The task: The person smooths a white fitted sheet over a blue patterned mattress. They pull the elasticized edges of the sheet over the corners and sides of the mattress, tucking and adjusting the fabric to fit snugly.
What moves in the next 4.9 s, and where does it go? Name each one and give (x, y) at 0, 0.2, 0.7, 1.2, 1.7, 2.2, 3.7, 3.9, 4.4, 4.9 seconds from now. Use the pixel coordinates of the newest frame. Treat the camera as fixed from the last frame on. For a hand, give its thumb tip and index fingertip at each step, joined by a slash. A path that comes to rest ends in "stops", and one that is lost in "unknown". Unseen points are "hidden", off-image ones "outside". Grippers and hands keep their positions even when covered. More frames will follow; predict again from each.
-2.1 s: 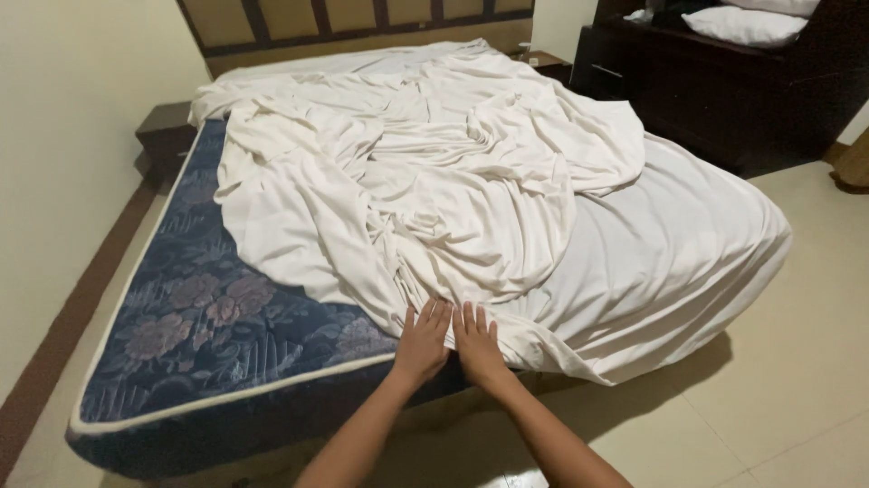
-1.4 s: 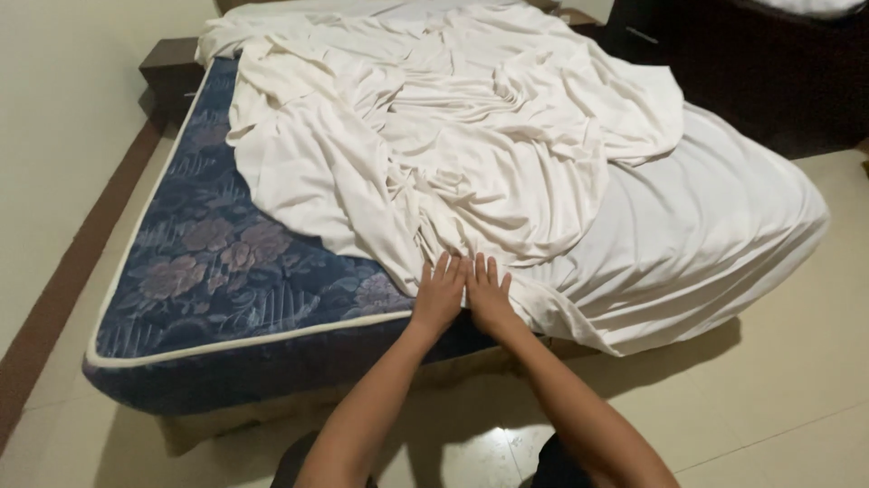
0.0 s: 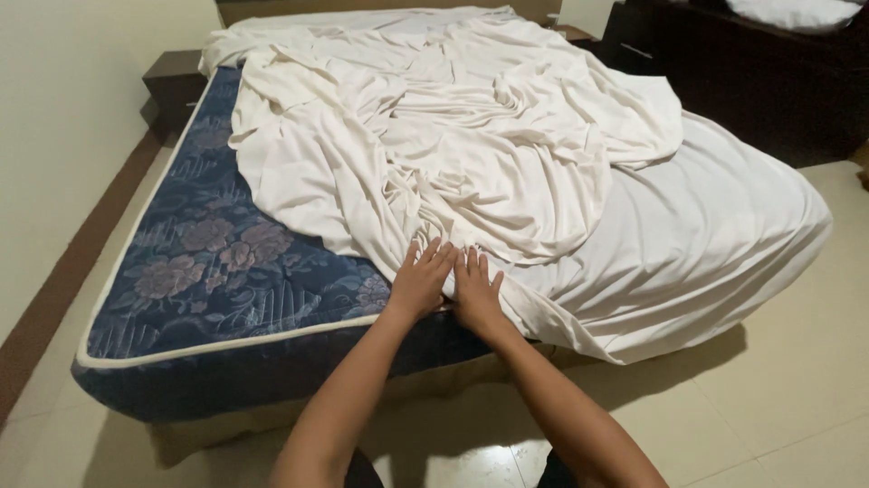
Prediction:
white fitted sheet: (502, 169) (505, 172) (501, 170) (492, 189) (492, 199) (493, 205) (484, 221) (483, 219) (478, 223) (484, 228)
left hand: (441, 301)/(457, 253) (446, 302)/(453, 262) (436, 279)/(444, 248) (434, 289)/(435, 264) (416, 272)/(423, 244) (408, 292)/(415, 260) (383, 293)/(400, 266) (374, 286)/(395, 259) (367, 282)/(378, 257) (404, 291)/(418, 261)
right hand: (450, 299)/(462, 251) (464, 299)/(461, 264) (445, 307)/(453, 254) (446, 309)/(443, 271) (408, 307)/(422, 249) (426, 316)/(419, 266) (407, 315)/(400, 274) (401, 312)/(393, 264) (405, 316)/(384, 272) (406, 316)/(404, 267)

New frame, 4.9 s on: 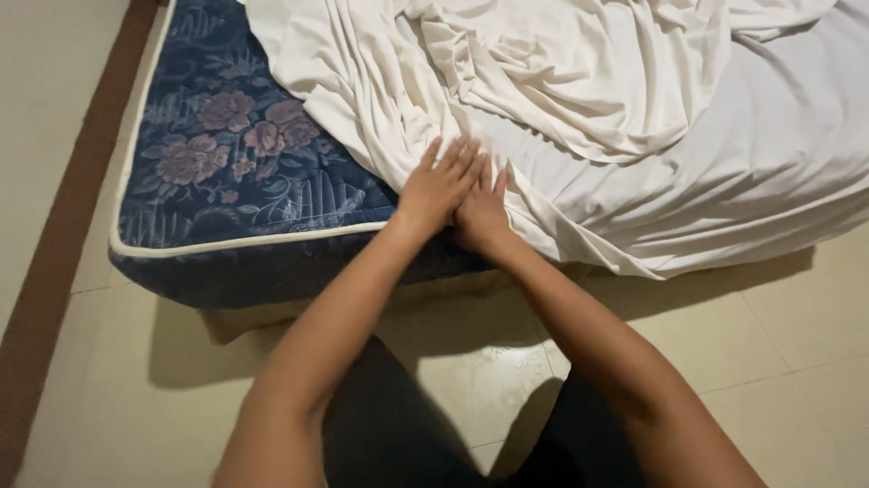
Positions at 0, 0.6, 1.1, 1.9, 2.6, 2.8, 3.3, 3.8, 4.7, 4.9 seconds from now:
white fitted sheet: (557, 115) (569, 121) (570, 126) (570, 124) (568, 130) (569, 127) (559, 139) (542, 129) (516, 120) (532, 105)
left hand: (453, 189)/(472, 154) (457, 220)/(493, 158) (472, 231)/(496, 170) (479, 183)/(488, 153) (464, 184)/(471, 159) (442, 205)/(448, 180) (451, 200)/(454, 160) (410, 190)/(401, 155) (419, 153)/(415, 124) (422, 147)/(417, 119)
right hand: (453, 217)/(454, 161) (483, 231)/(486, 159) (493, 223)/(482, 176) (493, 192)/(499, 154) (479, 206)/(481, 164) (474, 224)/(463, 175) (448, 204)/(455, 156) (429, 188)/(443, 151) stops

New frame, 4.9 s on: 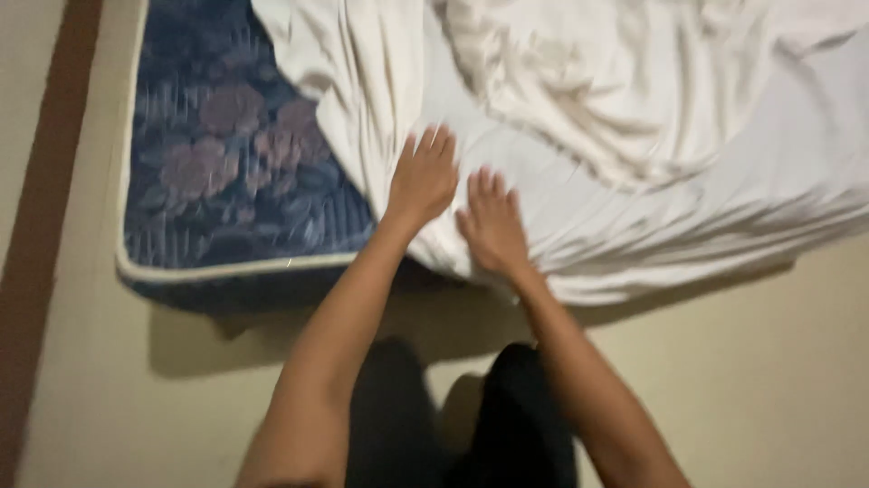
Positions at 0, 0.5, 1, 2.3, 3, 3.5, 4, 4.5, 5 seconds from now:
white fitted sheet: (570, 136) (568, 89) (523, 86) (461, 78) (476, 102) (470, 95) (462, 105) (466, 107) (465, 137)
left hand: (450, 170)/(444, 139) (443, 191)/(443, 161) (415, 195)/(421, 161) (394, 198)/(407, 169) (375, 239)/(400, 190) (376, 212)/(389, 184) (360, 233)/(383, 204) (359, 234)/(376, 207) (345, 207)/(362, 181)
right hand: (455, 215)/(470, 178) (451, 202)/(468, 161) (446, 163)/(479, 124) (395, 216)/(419, 185) (376, 232)/(413, 189) (381, 226)/(402, 189) (376, 254)/(396, 207) (382, 238)/(398, 203) (363, 249)/(374, 202)

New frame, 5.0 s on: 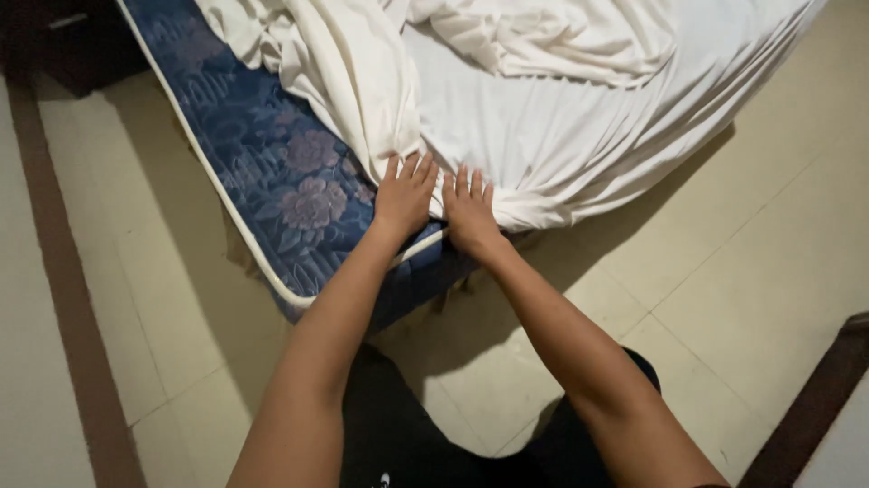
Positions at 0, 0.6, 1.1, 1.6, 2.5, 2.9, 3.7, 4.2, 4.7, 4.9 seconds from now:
white fitted sheet: (509, 88) (506, 94) (494, 89) (501, 95) (489, 86) (489, 89) (490, 99) (488, 105) (487, 111) (489, 119)
left hand: (426, 194)/(431, 167) (422, 196)/(430, 158) (418, 211)/(429, 182) (379, 192)/(392, 167) (422, 229)/(428, 196) (405, 202)/(418, 182) (392, 228)/(416, 196) (384, 226)/(408, 193) (396, 223)/(406, 193) (382, 227)/(400, 196)
right hand: (454, 222)/(448, 179) (445, 230)/(435, 174) (452, 232)/(440, 193) (437, 226)/(425, 185) (435, 243)/(432, 200) (442, 245)/(431, 194) (432, 253)/(418, 205) (425, 262)/(410, 201) (423, 249)/(410, 206) (426, 259)/(407, 205)

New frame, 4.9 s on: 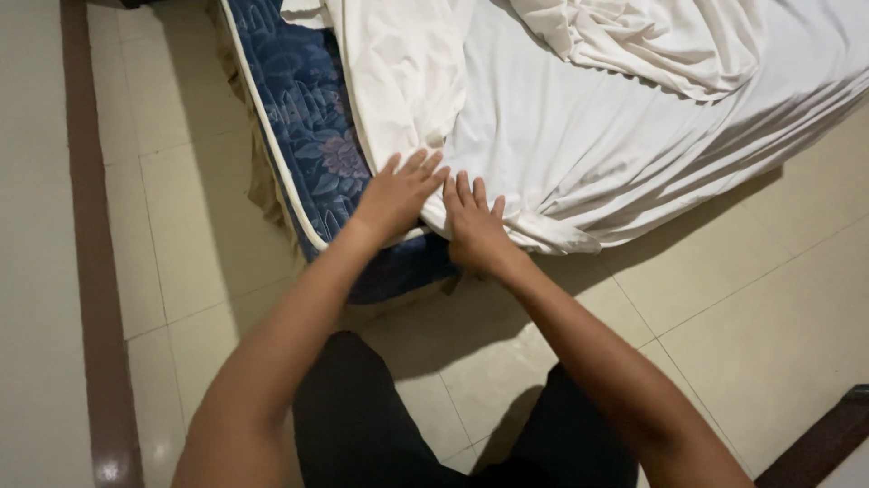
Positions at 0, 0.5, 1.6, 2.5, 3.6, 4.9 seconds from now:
white fitted sheet: (557, 102) (558, 115) (524, 94) (481, 108) (478, 112) (461, 135)
left hand: (421, 191)/(446, 163) (410, 190)/(428, 164) (398, 202)/(431, 158) (388, 195)/(422, 165) (392, 186)/(402, 152) (378, 194)/(399, 163)
right hand: (457, 232)/(450, 174) (439, 230)/(432, 171) (422, 237)/(424, 163) (379, 237)/(408, 165) (390, 214)/(404, 166) (371, 225)/(402, 172)

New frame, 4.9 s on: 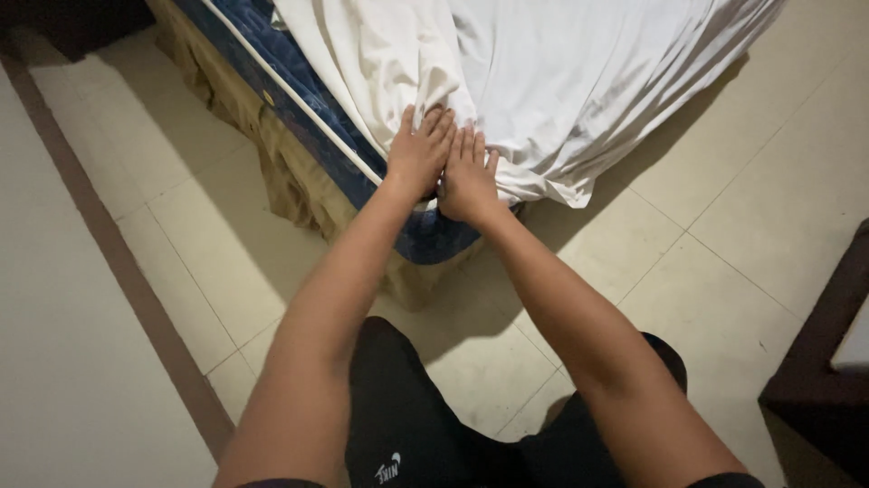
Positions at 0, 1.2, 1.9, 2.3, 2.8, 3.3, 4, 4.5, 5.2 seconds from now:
white fitted sheet: (509, 79) (505, 88) (494, 106) (496, 118) (491, 113) (489, 114) stops
left hand: (441, 157)/(454, 122) (438, 182)/(441, 154) (423, 204)/(429, 170) (433, 245)/(426, 160) (437, 228)/(437, 156) (434, 212)/(435, 159) (435, 203)/(433, 160) (455, 215)/(445, 145) (420, 230)/(427, 174)
right hand: (442, 187)/(459, 129) (451, 200)/(450, 156) (453, 204)/(445, 166) (455, 226)/(441, 145) (448, 228)/(442, 157) (450, 232)/(435, 160) (449, 236)/(438, 162) (452, 214)/(449, 144) (453, 206)/(433, 162)

